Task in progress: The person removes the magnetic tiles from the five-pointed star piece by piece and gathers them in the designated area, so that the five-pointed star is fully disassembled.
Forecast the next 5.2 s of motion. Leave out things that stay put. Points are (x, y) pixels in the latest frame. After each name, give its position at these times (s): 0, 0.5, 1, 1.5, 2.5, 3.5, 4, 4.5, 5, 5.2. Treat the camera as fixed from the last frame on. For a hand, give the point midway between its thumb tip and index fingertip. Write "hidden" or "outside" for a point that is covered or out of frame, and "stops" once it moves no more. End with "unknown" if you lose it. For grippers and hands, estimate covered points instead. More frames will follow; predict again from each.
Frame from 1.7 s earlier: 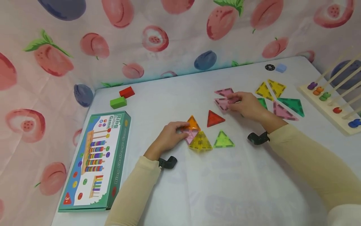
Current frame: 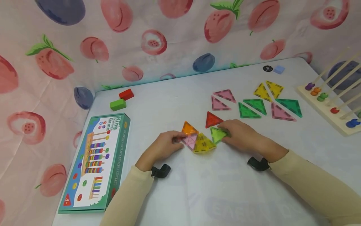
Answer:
yellow right-triangle tile: (204, 143) (206, 146) (205, 138) (210, 142) (257, 127) stops
yellow right-triangle tile: (201, 146) (206, 150) (206, 150) (206, 150) (206, 150) (206, 159) (240, 139) (244, 136) stops
orange triangle tile: (188, 129) (186, 137) (183, 139) stops
small pink triangle tile: (190, 141) (191, 148) stops
right hand: (220, 134) (213, 138) (207, 134) (212, 142) (261, 124) (213, 156) (246, 142) (252, 138) (245, 136) (232, 135)

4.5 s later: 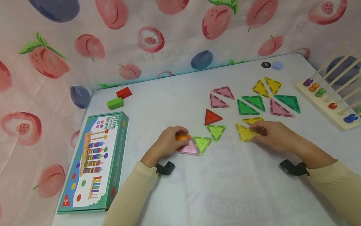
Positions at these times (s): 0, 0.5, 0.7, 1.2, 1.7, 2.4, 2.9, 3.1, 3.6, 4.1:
red triangle tile: (212, 117) (212, 117) (212, 117) (199, 121) (196, 113) (194, 109) stops
light green triangle tile: (216, 131) (216, 131) (216, 131) (213, 132) (217, 118) (221, 116) stops
light green triangle tile: (202, 144) (202, 144) (202, 144) (202, 144) (202, 144) (202, 147) (201, 144) (201, 147) (209, 129) (205, 121)
left hand: (189, 138) (189, 138) (189, 138) (194, 124) (196, 114) (189, 139) (190, 141) (190, 141) (191, 142) (184, 139)
right hand: (250, 135) (244, 133) (231, 132) (209, 129) (216, 120) (205, 144) (201, 142) (202, 144) (209, 126) (202, 131)

